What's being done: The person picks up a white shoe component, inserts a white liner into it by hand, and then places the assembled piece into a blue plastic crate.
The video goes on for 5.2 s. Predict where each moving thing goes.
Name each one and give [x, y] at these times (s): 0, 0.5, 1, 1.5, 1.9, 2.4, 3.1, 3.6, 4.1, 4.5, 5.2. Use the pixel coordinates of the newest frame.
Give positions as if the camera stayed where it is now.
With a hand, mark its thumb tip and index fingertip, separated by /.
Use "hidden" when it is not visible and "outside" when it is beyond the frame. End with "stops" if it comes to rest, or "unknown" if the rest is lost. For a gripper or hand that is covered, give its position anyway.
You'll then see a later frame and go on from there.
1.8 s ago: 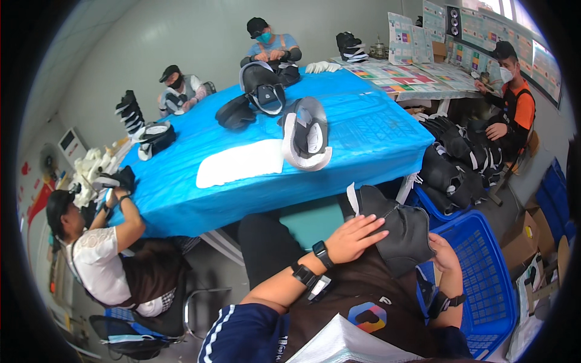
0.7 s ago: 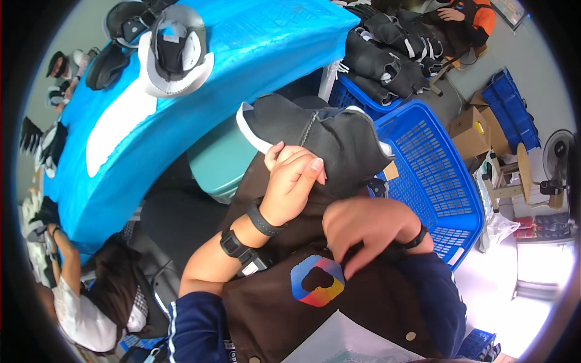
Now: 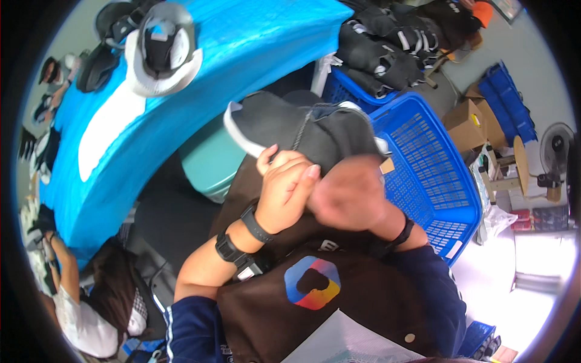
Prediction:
black shoe upper with white trim: [304, 134] [310, 138] [301, 141] [302, 146] [288, 163] [285, 174] [283, 174] [287, 180] [287, 180] [287, 180] [280, 175]
left hand: [314, 169]/[313, 188] [307, 173]/[304, 184] [295, 166]/[295, 184] [298, 166]/[295, 184] [302, 243]/[309, 240] outside outside outside/[263, 352] [222, 212]/[243, 209] [221, 190]/[226, 189] [240, 224]/[240, 219]
right hand: [315, 199]/[312, 198] [307, 181]/[313, 143] [326, 267]/[322, 245] [352, 141]/[356, 120] [333, 162]/[332, 140] [319, 170]/[319, 145] [316, 169]/[320, 142] [362, 163]/[394, 113] [409, 117]/[386, 90] [375, 128]/[338, 112] [305, 175]/[300, 164]

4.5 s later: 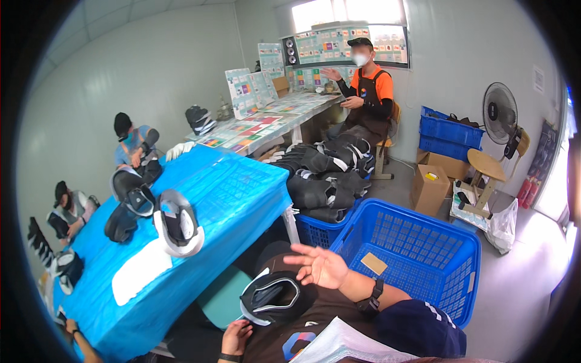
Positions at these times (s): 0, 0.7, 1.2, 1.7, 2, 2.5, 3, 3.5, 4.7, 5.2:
black shoe upper with white trim: [277, 298] [272, 296] [270, 298] [271, 297] [270, 296] [277, 294] [278, 277] [356, 198] [404, 252] [402, 261]
left hand: [238, 323]/[242, 322] [257, 342]/[256, 339] [268, 356]/[274, 348] [274, 347]/[275, 344] [253, 330]/[250, 331] [245, 331]/[241, 334] [241, 316]/[244, 318] [223, 362]/[213, 362] [174, 309]/[177, 310] [173, 317]/[175, 318]
right hand: [318, 246]/[292, 246] [288, 293]/[283, 287] [290, 285]/[286, 282] [294, 280]/[290, 276] [293, 278]/[288, 274] [293, 270]/[300, 268] [319, 250]/[315, 252] [385, 225]/[380, 221] [416, 279]/[415, 279] [426, 284]/[425, 284]

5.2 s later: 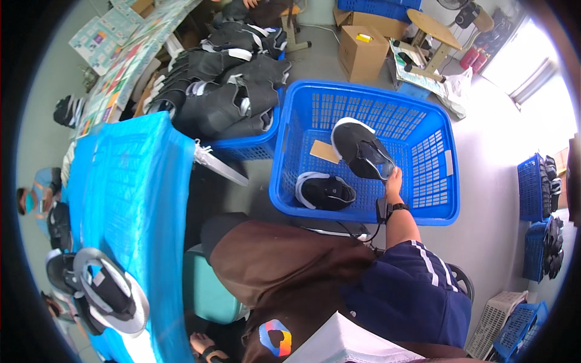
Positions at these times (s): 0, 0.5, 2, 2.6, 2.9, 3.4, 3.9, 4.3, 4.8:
black shoe upper with white trim: [361, 150] [340, 186] [320, 189] [319, 188] [319, 193] [319, 193] hidden hidden hidden
left hand: [189, 332]/[190, 329] [190, 331]/[192, 331] [190, 334]/[184, 338] [194, 335]/[186, 339] [198, 326]/[190, 331] [209, 313]/[199, 308] [177, 328]/[166, 326] [98, 301]/[89, 300] [76, 294]/[76, 303]
right hand: [395, 167]/[393, 166] [371, 184]/[370, 184] [353, 213]/[335, 187] [345, 213]/[331, 185] [338, 196]/[332, 180] [268, 159]/[260, 170] [248, 234]/[231, 222] [258, 229]/[242, 218] [253, 232]/[236, 224]

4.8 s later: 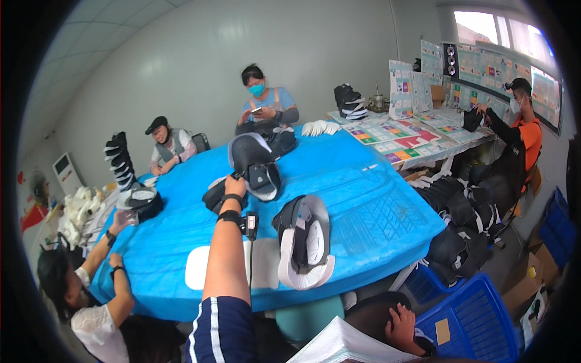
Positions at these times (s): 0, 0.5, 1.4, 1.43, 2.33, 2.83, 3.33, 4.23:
black shoe upper with grey lining and white toe: [304, 240] [304, 240] [304, 240] [304, 240] [311, 258] [435, 280] [459, 288] [428, 314]
black shoe upper with grey lining and white toe: [261, 180] [268, 180] [257, 175] [255, 172] [268, 202] [283, 208] [342, 227] [327, 221]
black shoe upper with grey lining: [250, 152] [256, 154] [239, 149] [237, 146] [270, 171] [299, 192] [296, 167] [296, 167]
left hand: [241, 176]/[227, 174] [249, 171]/[243, 169] [232, 180]/[229, 178] [231, 179]/[227, 177] [257, 195]/[266, 188] [283, 199]/[295, 198] [295, 221]/[289, 217] [328, 228]/[310, 214]
right hand: [388, 325]/[391, 311] [388, 326]/[391, 313] [383, 286]/[383, 278] [379, 280]/[379, 271] [339, 240]/[340, 237] [457, 290]/[456, 288] [466, 304]/[467, 300] [448, 319]/[450, 317]

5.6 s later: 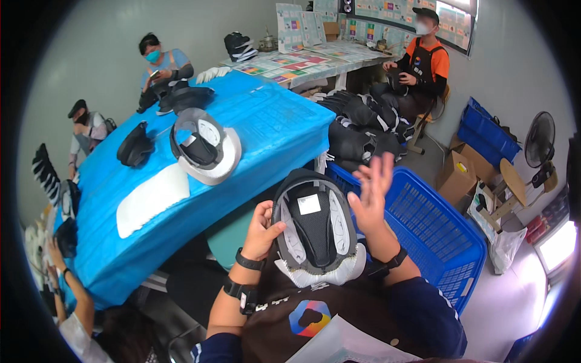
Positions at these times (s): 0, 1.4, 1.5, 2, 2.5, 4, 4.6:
black shoe upper with grey lining and white toe: [315, 227] [317, 235] [316, 232] [326, 244] [306, 231] stops
white liner piece: hidden hidden hidden hidden [150, 203] [158, 191] [312, 267]
left hand: [285, 223]/[275, 202] [297, 243]/[287, 208] [293, 236]/[286, 205] [258, 228]/[259, 216] [194, 198]/[178, 192] [142, 199]/[138, 199] [302, 303]/[312, 302]
right hand: [351, 193]/[367, 170] [332, 222]/[329, 200] [334, 218]/[331, 192] [346, 224]/[340, 199] [367, 203]/[355, 195] [331, 237]/[330, 236] [311, 243]/[303, 211]

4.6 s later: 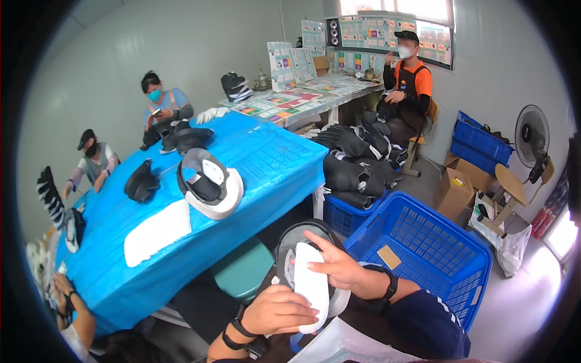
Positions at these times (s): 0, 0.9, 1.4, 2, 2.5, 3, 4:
white liner piece: [310, 286] [302, 284] [311, 274] [301, 274] [300, 275] [302, 272] [340, 212]
left hand: [303, 319]/[312, 318] [303, 281]/[287, 273] [303, 282]/[300, 266] [299, 282]/[290, 271] [299, 281]/[289, 271] [299, 275]/[294, 272] [297, 298]/[302, 278]
right hand: [308, 265]/[300, 237] [303, 296]/[296, 269] [316, 275]/[310, 253] [310, 273]/[305, 258] [311, 273]/[304, 265] [313, 269]/[305, 262] [355, 228]/[357, 228]

